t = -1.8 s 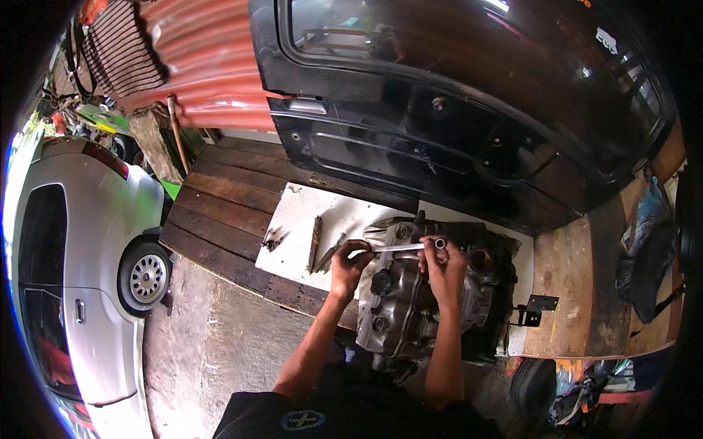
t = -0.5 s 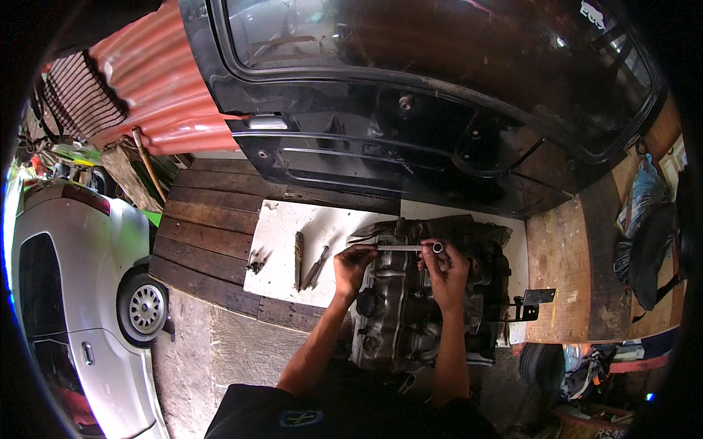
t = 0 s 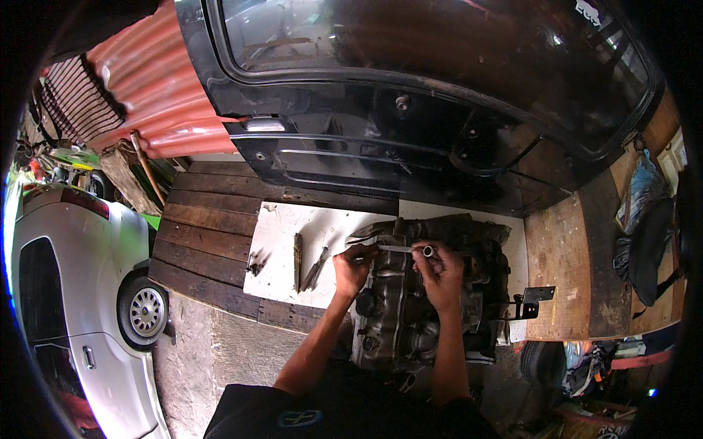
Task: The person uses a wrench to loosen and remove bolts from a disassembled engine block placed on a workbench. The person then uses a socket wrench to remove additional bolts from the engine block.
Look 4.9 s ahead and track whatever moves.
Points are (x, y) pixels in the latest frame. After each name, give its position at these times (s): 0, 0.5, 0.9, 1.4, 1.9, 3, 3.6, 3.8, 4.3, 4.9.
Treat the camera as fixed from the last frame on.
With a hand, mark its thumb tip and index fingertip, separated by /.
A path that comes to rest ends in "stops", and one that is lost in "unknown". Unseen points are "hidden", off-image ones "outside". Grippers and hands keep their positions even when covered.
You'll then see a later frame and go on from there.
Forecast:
silver ring wrench: (398, 249) (406, 246) (409, 239) (404, 227) (402, 227) (389, 282) (377, 280) (375, 279) (372, 274) (387, 219)
right hand: (416, 253)/(416, 247) (424, 244)/(423, 242) (426, 233)/(424, 232) (420, 214)/(419, 216) (420, 212)/(416, 214) (409, 312)/(394, 302) (385, 312)/(373, 299) (380, 311)/(370, 297) (381, 293)/(373, 285) (387, 197)/(386, 203)

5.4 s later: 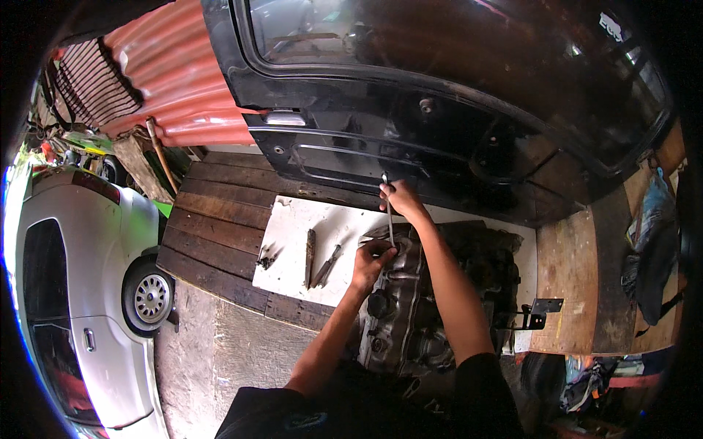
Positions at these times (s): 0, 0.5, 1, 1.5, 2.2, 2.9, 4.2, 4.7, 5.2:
silver ring wrench: (389, 213) (399, 264) (398, 254) (389, 216) (396, 262) (400, 276) (396, 283) (392, 285) (390, 285)
left hand: (394, 252)/(391, 248) (387, 256)/(388, 247) (383, 253)/(386, 246) (393, 249)/(390, 248) (384, 254)/(387, 246) (381, 250)/(387, 243) (385, 253)/(391, 245) (379, 252)/(389, 244) (379, 249)/(386, 245)
right hand: (380, 183)/(382, 195) (402, 273)/(398, 265) (403, 256)/(398, 252) (386, 193)/(390, 201) (399, 270)/(395, 261) (406, 296)/(396, 288) (402, 303)/(393, 294) (399, 307)/(387, 298) (397, 308)/(387, 298)

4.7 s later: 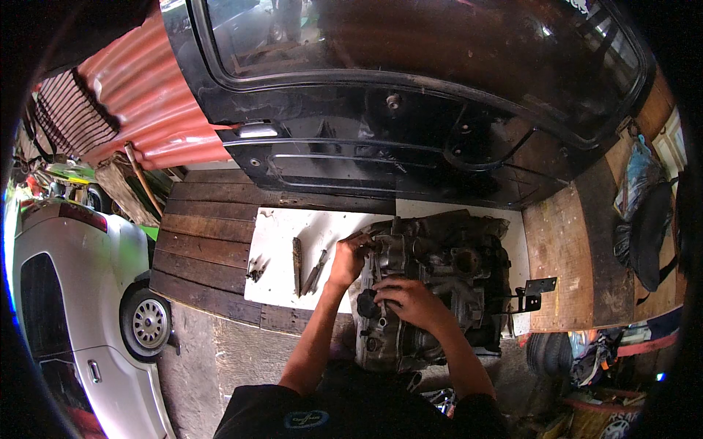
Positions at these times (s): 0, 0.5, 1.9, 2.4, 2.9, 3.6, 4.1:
silver ring wrench: (379, 283) (377, 284) (381, 211) (365, 213) (373, 209) (371, 208) (356, 211)
right hand: (389, 304)/(376, 297) (387, 305)/(376, 297) (379, 204)/(380, 199) (358, 199)/(362, 199) (371, 197)/(372, 193) (366, 199)/(370, 201) (352, 210)/(357, 204)

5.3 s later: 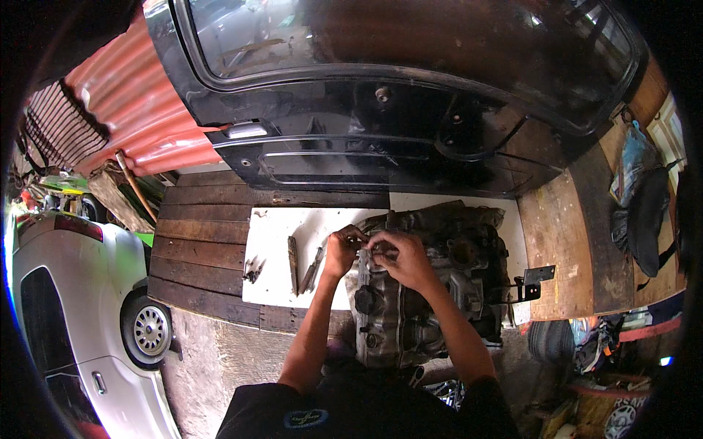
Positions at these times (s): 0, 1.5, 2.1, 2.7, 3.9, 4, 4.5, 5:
silver ring wrench: (370, 252) (381, 279) (374, 285) (376, 202) (368, 254) (368, 261) (378, 272) (373, 271)
left hand: (362, 245)/(363, 239) (364, 249)/(367, 241) (357, 248)/(369, 239) (369, 244)/(366, 241) (358, 246)/(358, 235) (359, 248)/(359, 236) (356, 245)/(358, 236) (360, 260)/(364, 243)
right hand: (373, 256)/(374, 245) (386, 282)/(381, 273) (381, 287)/(376, 276) (372, 202)/(376, 199) (375, 255)/(372, 248) (379, 264)/(374, 257) (387, 273)/(383, 266) (382, 275)/(376, 267)

